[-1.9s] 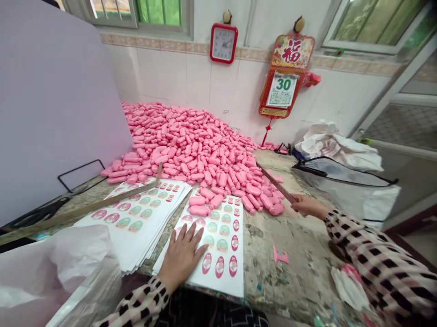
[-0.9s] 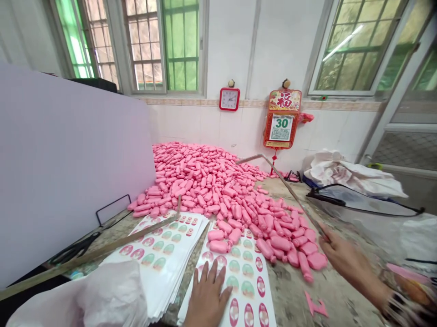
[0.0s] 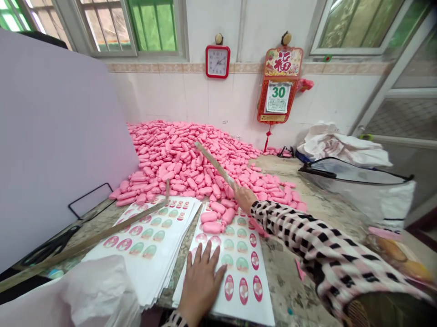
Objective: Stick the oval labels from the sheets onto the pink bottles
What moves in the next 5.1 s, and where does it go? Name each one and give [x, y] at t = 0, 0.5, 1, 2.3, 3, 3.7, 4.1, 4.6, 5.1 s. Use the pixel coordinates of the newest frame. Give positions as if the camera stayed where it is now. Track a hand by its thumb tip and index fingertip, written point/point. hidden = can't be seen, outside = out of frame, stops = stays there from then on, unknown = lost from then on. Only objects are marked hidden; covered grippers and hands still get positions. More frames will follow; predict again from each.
L-shaped metal rake stick: [217, 166] [246, 188] [289, 220] [334, 234] [363, 249] [359, 260] [349, 244] [344, 253] [344, 253]
pink plastic bottle: hidden hidden hidden hidden [316, 266] [316, 266] [316, 266] [319, 263] [263, 295]
left hand: [224, 268]/[219, 248] [224, 268]/[220, 248] [224, 268]/[219, 247] [223, 267]/[219, 247] [222, 267]/[219, 246] [224, 267]/[219, 246] [227, 269]/[221, 247] [227, 269]/[218, 249] [250, 280]/[250, 274]
right hand: [239, 192]/[234, 181] [277, 215]/[266, 203] [366, 314]/[330, 269] [365, 286]/[340, 255] [378, 309]/[372, 282] outside/[384, 306] [353, 285]/[352, 274] [314, 265]/[321, 256] [261, 275]/[267, 290]

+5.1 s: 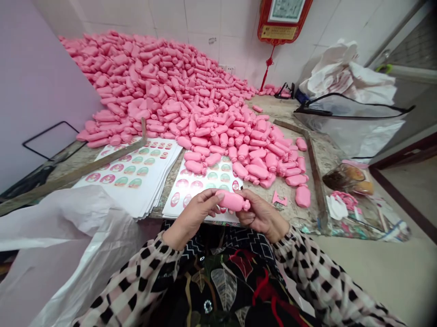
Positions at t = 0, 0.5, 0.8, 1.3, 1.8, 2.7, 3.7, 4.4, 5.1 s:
pink plastic bottle: [231, 201] [223, 207] [212, 217] [211, 210] [210, 208] [211, 209] [208, 208] [234, 182] [233, 184]
left hand: [223, 195]/[225, 193] [222, 209]/[219, 209] [224, 211]/[223, 209] [221, 202]/[218, 200] [219, 201]/[216, 199] [221, 202]/[216, 199] [216, 200]/[211, 188] [239, 188]/[239, 185] [238, 192]/[240, 180]
right hand: [235, 192]/[239, 202] [234, 196]/[231, 201] [239, 181]/[240, 174] [228, 169]/[226, 163] [234, 177]/[231, 165] [251, 177]/[252, 171] [226, 176]/[224, 170] [245, 170]/[245, 172] [243, 172]/[243, 175]

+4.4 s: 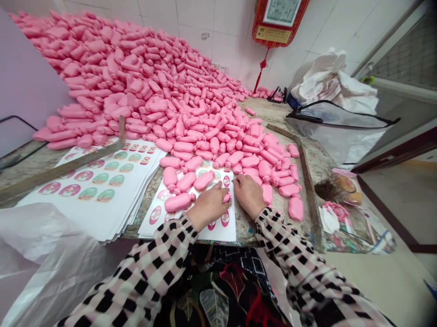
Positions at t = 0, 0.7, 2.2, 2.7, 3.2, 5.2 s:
pink plastic bottle: [225, 198] [225, 200] [227, 200] [212, 201] [208, 207] [214, 215]
pink oval label: [227, 181] [227, 181] [227, 180] [231, 187] [212, 206] [215, 210]
left hand: [230, 201]/[231, 196] [229, 205]/[231, 191] [230, 205]/[233, 193] [211, 182]/[222, 188] [196, 184]/[217, 190] [205, 190]/[220, 204]
right hand: [237, 180]/[237, 181] [235, 182]/[235, 185] [231, 177]/[235, 179] [235, 191]/[236, 194] [218, 208]/[221, 213] [215, 214]/[224, 200]

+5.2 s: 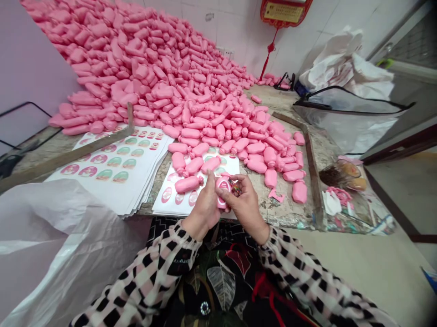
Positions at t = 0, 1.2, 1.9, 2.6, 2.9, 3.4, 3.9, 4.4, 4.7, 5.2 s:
pink plastic bottle: [223, 193] [229, 203] [290, 260] hidden hidden hidden hidden hidden hidden hidden
pink plastic bottle: [271, 178] [271, 178] [271, 178] [271, 178] [273, 175] [234, 206] [222, 192] [230, 198] stops
pink oval label: [223, 190] [228, 203] [289, 261] hidden hidden hidden hidden hidden hidden hidden
left hand: [215, 169]/[228, 183] [217, 177]/[238, 191] [240, 196]/[242, 199] [240, 197]/[241, 199] [238, 196]/[240, 199] [237, 191]/[240, 194] [231, 198]/[226, 194] [234, 204]/[236, 192] stops
right hand: [224, 191]/[231, 180] [233, 194]/[228, 191] [289, 262]/[293, 259] [281, 210]/[279, 212] [271, 179]/[278, 173] [241, 210]/[241, 195] [244, 179]/[243, 179] [243, 178]/[243, 180] [242, 179]/[242, 179] [238, 179]/[241, 182]

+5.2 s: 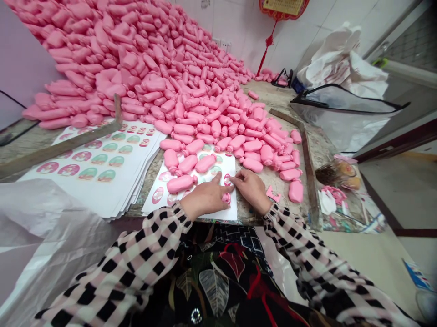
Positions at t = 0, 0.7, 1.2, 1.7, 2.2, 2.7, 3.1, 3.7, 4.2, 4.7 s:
pink plastic bottle: [225, 198] [222, 194] [200, 203] [200, 202] [200, 202] [201, 202] [204, 202] [215, 202] [286, 254] hidden
pink oval label: [228, 180] [233, 174] [204, 201] [200, 202] [202, 202] [203, 201] [206, 201] [216, 207] [286, 257] hidden
left hand: [231, 207]/[233, 190] [233, 199]/[233, 186] [196, 179]/[213, 185] [195, 179]/[213, 183] [193, 177]/[213, 183] [193, 177]/[213, 181] [200, 178]/[215, 180] [219, 194]/[225, 194] [243, 235]/[247, 212] [245, 234]/[249, 219]
right hand: [233, 178]/[236, 181] [239, 171]/[245, 175] [211, 198]/[217, 200] [208, 198]/[213, 201] [209, 198]/[214, 201] [211, 200]/[216, 201] [205, 200]/[212, 194] [220, 195]/[221, 199] [283, 247]/[279, 239] [295, 219]/[290, 215]

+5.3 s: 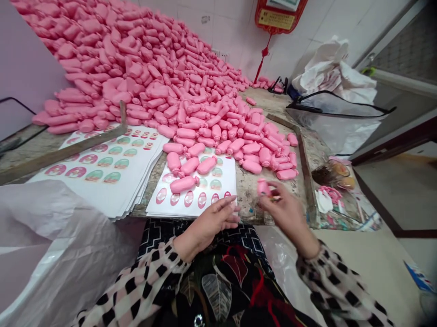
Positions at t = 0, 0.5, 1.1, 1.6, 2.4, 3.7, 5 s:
pink plastic bottle: [264, 190] [213, 207] [224, 224] [225, 224] [226, 226] [205, 211] [204, 210]
pink oval label: hidden [227, 200] [227, 200] [227, 200] [227, 200] [220, 202] [206, 211]
left hand: [235, 205]/[238, 200] [223, 212]/[222, 208] [221, 231]/[232, 211] [221, 231]/[232, 210] [224, 230]/[233, 208] [204, 188]/[220, 190] [194, 187]/[217, 189]
right hand: [262, 198]/[266, 185] [240, 195]/[238, 195] [237, 198]/[238, 200] [238, 195]/[239, 197] [237, 198]/[237, 201] [228, 199]/[234, 202] [212, 209]/[217, 213]

